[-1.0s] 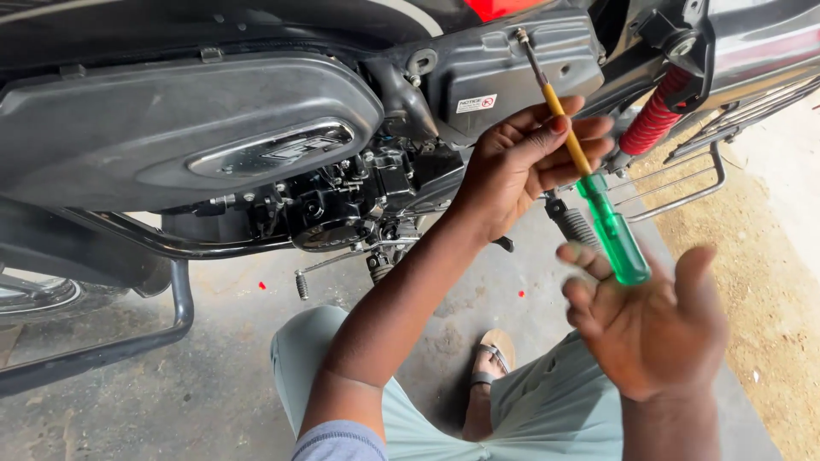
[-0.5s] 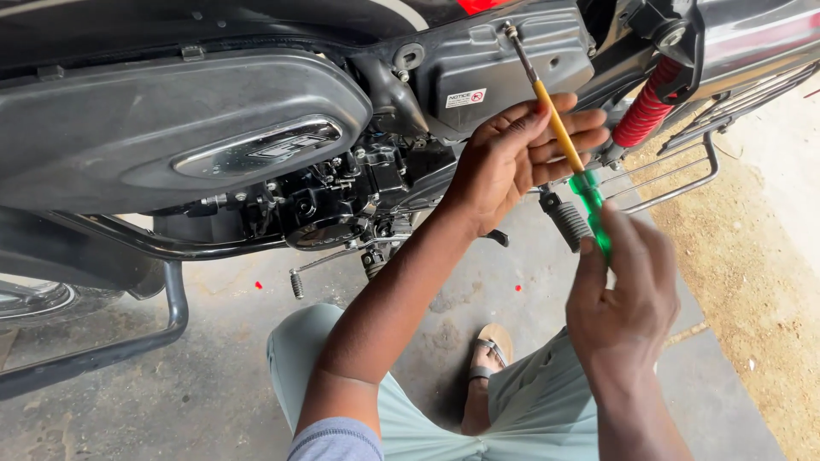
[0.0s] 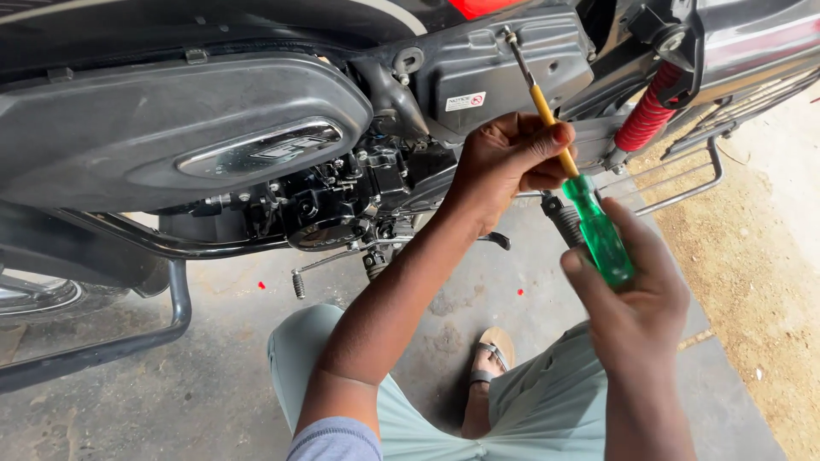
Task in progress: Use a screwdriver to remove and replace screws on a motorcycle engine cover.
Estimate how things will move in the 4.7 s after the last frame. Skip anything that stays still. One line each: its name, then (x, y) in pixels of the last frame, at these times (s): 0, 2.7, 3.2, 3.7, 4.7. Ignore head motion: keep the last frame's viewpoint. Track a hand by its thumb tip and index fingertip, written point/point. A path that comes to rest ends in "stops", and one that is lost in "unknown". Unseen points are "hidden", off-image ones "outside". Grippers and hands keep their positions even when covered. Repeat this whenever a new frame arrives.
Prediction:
screwdriver with green handle and yellow shaft: (568, 161) (368, 226) (366, 224) (358, 223) (335, 231)
left hand: (562, 136)/(571, 129) (375, 227)/(379, 213) (374, 227)/(375, 210) (365, 228)/(367, 212) (340, 231)/(341, 217)

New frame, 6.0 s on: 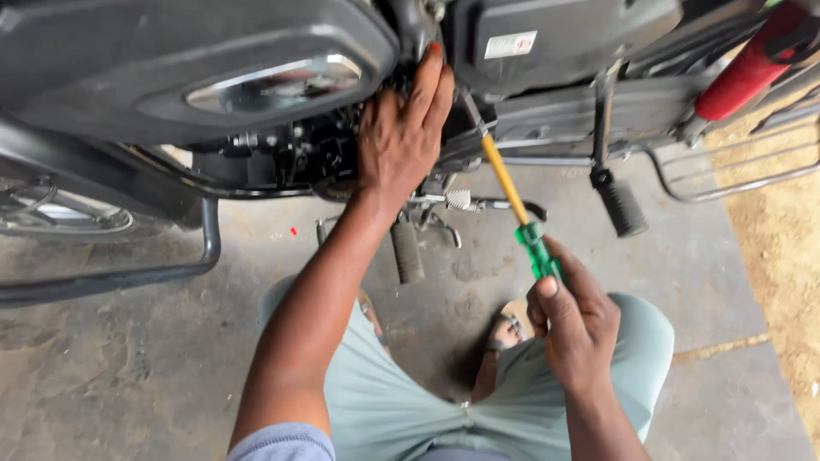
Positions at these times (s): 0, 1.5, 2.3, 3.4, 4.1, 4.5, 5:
screwdriver with green handle and yellow shaft: (512, 195) (476, 145) (450, 151) (422, 93) (420, 110) (418, 121) (420, 126)
small silver screw: (438, 12) outside (434, 13) hidden (434, 3) stops
left hand: (420, 106)/(439, 67) (486, 126)/(496, 132) (458, 123)/(474, 105) (418, 105)/(418, 47) (424, 111)/(417, 51) (437, 118)/(425, 49) (421, 130)/(424, 54)
right hand: (550, 283)/(550, 246) (488, 250)/(512, 180) (468, 267)/(497, 211) (455, 39)/(443, 8) (454, 51)/(441, 24) (713, 5)/(681, 26) outside/(696, 15)

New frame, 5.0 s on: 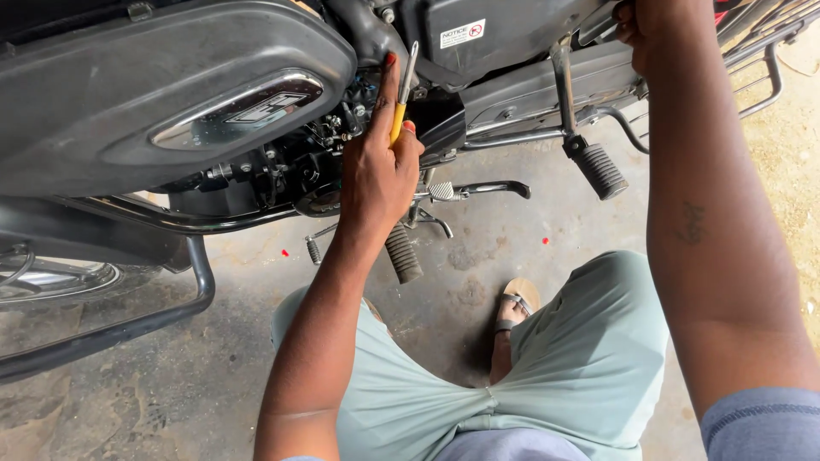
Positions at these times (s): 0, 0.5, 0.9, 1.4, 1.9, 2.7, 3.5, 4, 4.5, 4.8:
screwdriver with green handle and yellow shaft: (396, 129) (391, 127) (492, 174) (643, 100) (647, 84) (656, 75) (675, 75) (656, 71) (668, 104) (582, 175)
left hand: (397, 133)/(390, 60) (398, 118)/(379, 75) (496, 140)/(498, 106) (617, 37)/(621, 21) (636, 18)/outside (640, 22)/(650, 38) (653, 40)/(660, 46) (636, 39)/(639, 39) (590, 6)/(591, 3) outside
right hand: outside outside (538, 268)/(522, 247) (692, 178)/(692, 157) (710, 154)/(673, 158) (720, 139)/(659, 139) (740, 153)/(718, 121) (684, 139)/(699, 102) (680, 169)/(694, 139) (604, 221)/(612, 201)

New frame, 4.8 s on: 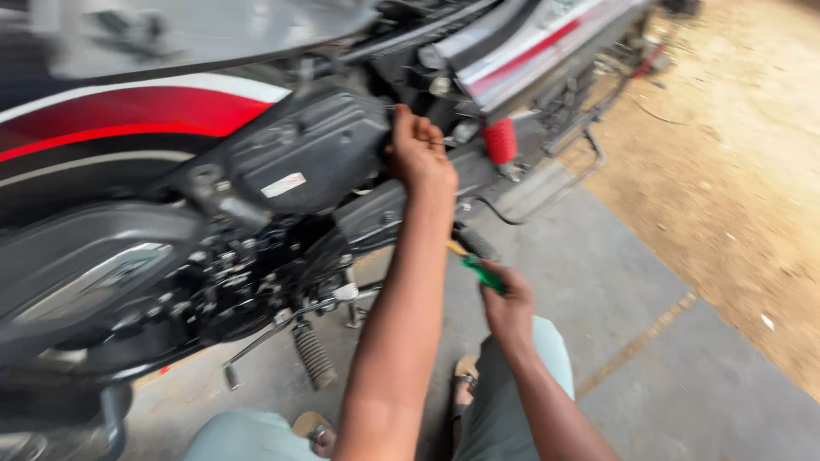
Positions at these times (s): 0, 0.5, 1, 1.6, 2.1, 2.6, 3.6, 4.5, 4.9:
screwdriver with green handle and yellow shaft: (455, 248) (437, 270) (440, 277) (446, 279) (454, 295) (456, 300) (394, 281) (295, 269) (276, 256)
left hand: (398, 107)/(408, 117) (384, 102)/(405, 100) (373, 102)/(393, 95) (383, 94)/(413, 93) (376, 102)/(398, 92) (383, 104)/(400, 94) (393, 125)/(412, 116) (223, 221)/(230, 195) (210, 215)/(227, 194)
right hand: (487, 283)/(486, 264) (469, 302)/(457, 277) (468, 301)/(453, 278) (472, 301)/(452, 278) (460, 303)/(448, 282) (448, 302)/(447, 288) (443, 302)/(442, 288) (343, 325)/(348, 291) (322, 317)/(330, 283)

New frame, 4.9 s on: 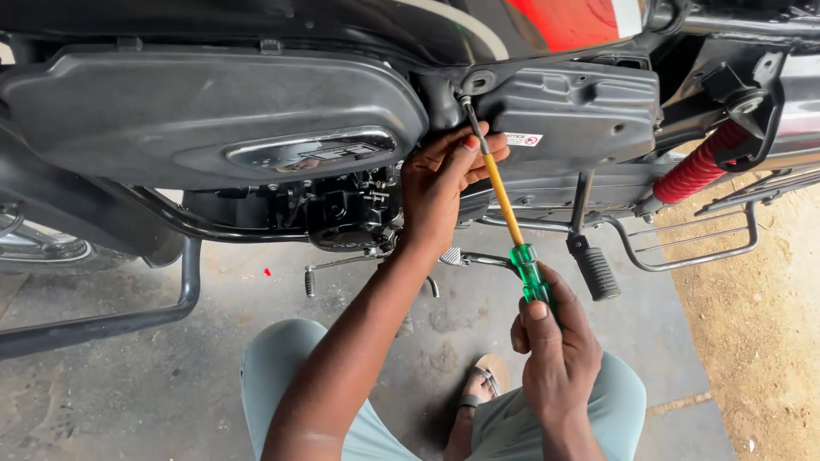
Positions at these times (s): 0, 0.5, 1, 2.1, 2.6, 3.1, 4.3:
screwdriver with green handle and yellow shaft: (510, 218) (510, 218) (504, 224) (511, 229) (491, 231) (468, 222) (444, 201)
small silver screw: (466, 100) (472, 96) (470, 101) (478, 102) (475, 106) (475, 102) (480, 110)
left hand: (470, 141)/(485, 126) (490, 153)/(495, 171) (497, 169)/(516, 166) (500, 170)/(522, 158) (487, 170)/(506, 149) (472, 165)/(500, 142) (473, 158)/(476, 144)
right hand: (535, 304)/(538, 270) (516, 300)/(511, 263) (507, 323)/(535, 269) (543, 332)/(499, 304) (539, 343)/(509, 278) (539, 191)/(541, 182) (493, 133)/(499, 119)

